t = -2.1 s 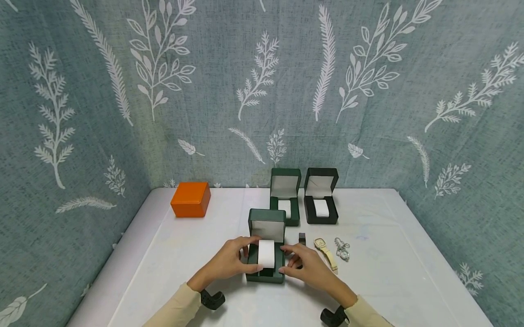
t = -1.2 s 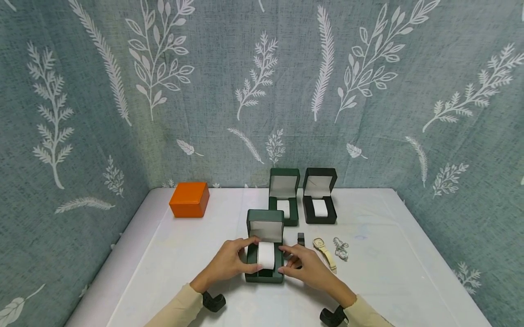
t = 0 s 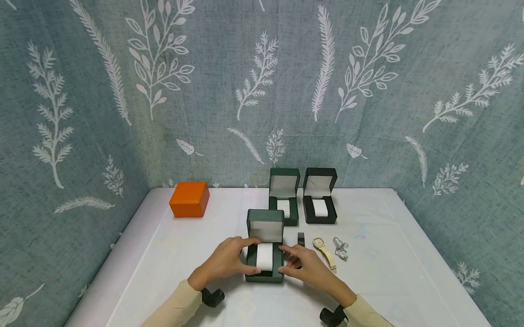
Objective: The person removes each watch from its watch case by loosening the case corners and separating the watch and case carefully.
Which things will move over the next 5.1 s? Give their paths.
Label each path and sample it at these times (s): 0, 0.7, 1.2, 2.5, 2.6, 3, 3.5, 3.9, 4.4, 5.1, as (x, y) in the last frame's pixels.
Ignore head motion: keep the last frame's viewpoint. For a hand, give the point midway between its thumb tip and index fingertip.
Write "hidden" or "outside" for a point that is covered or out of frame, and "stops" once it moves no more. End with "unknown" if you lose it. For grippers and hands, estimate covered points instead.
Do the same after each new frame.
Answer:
green watch box: (265, 247) (265, 248) (265, 247) (265, 247) (265, 247) (261, 243) (251, 229) (242, 215) (239, 206) (242, 202)
white watch cushion: (264, 257) (265, 257) (265, 257) (264, 257) (264, 257) (260, 253) (252, 240) (242, 226) (240, 216) (243, 212)
left hand: (255, 256) (256, 255) (255, 254) (243, 256) (243, 256) (239, 253) (229, 240) (222, 226) (220, 216) (223, 213)
right hand: (271, 257) (272, 257) (272, 256) (274, 261) (274, 261) (268, 257) (259, 243) (249, 229) (246, 218) (247, 214)

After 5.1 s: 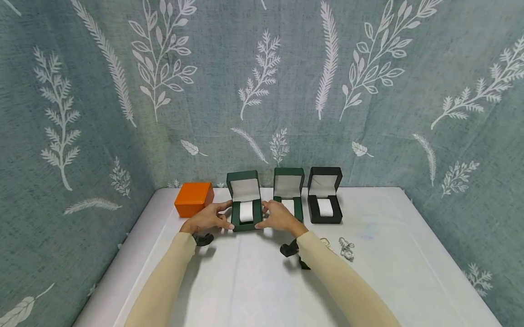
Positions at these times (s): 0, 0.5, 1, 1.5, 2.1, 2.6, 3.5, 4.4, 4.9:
left hand: (227, 213) (227, 211) (227, 210) (227, 213) (230, 229) (243, 247) (202, 214) (163, 201) (169, 196)
right hand: (251, 214) (250, 217) (251, 213) (251, 214) (268, 221) (275, 243) (254, 239) (220, 227) (204, 218)

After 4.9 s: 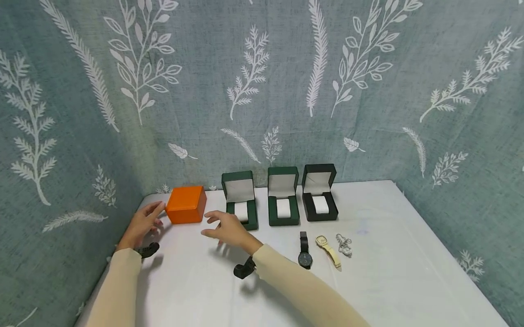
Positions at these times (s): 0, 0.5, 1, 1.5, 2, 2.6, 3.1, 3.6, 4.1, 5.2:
orange watch box: (186, 204) (187, 204) (187, 204) (185, 207) (187, 213) (189, 216) (191, 222) (205, 234) (218, 247) (222, 243)
left hand: (158, 203) (162, 199) (165, 197) (166, 207) (165, 216) (166, 217) (171, 225) (184, 236) (196, 247) (199, 243)
right hand: (197, 223) (193, 219) (192, 218) (186, 224) (193, 222) (194, 222) (200, 226) (214, 239) (227, 254) (230, 249)

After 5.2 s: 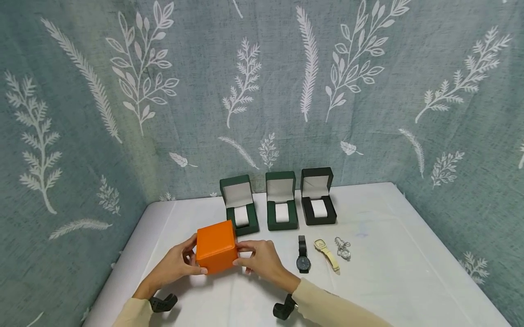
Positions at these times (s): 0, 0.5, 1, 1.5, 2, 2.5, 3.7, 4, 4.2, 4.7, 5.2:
orange watch box: (217, 247) (224, 251) (241, 258) (248, 266) stops
left hand: (199, 248) (205, 252) (219, 257) (227, 263) (228, 266) (229, 266) stops
right hand: (228, 253) (235, 258) (251, 268) (259, 277) (260, 280) (261, 276) (255, 264) (256, 265) (256, 262) (255, 252) (255, 240)

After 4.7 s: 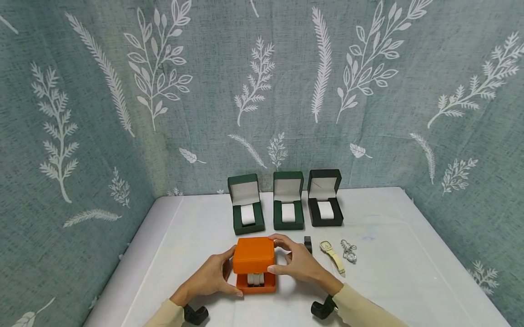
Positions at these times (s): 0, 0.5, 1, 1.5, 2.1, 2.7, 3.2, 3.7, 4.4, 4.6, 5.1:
orange watch box: (255, 265) (255, 263) (256, 258) stops
white watch on cushion: (256, 279) (256, 279) (256, 279) (256, 279) (256, 279) (256, 279) (256, 279) (256, 279) (256, 279) (258, 267) (257, 266)
left hand: (236, 264) (238, 265) (235, 266) (236, 266) (236, 266) (236, 265) (236, 266) (234, 265) (245, 266) stops
right hand: (261, 250) (261, 238) (262, 229) (263, 225) (263, 226) (264, 241) (261, 264) stops

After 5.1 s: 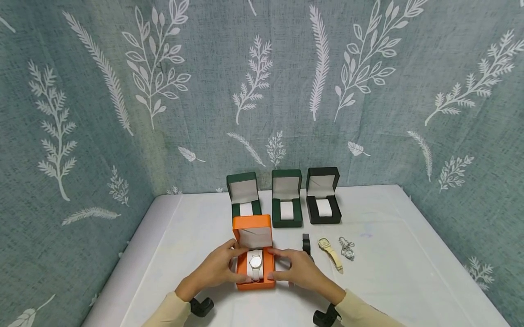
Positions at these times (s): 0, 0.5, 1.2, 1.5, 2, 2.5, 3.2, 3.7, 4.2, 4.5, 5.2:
right hand: (260, 261) (260, 261) (261, 261) (261, 261) (261, 261) (261, 261) (259, 261) (256, 261) (250, 259) stops

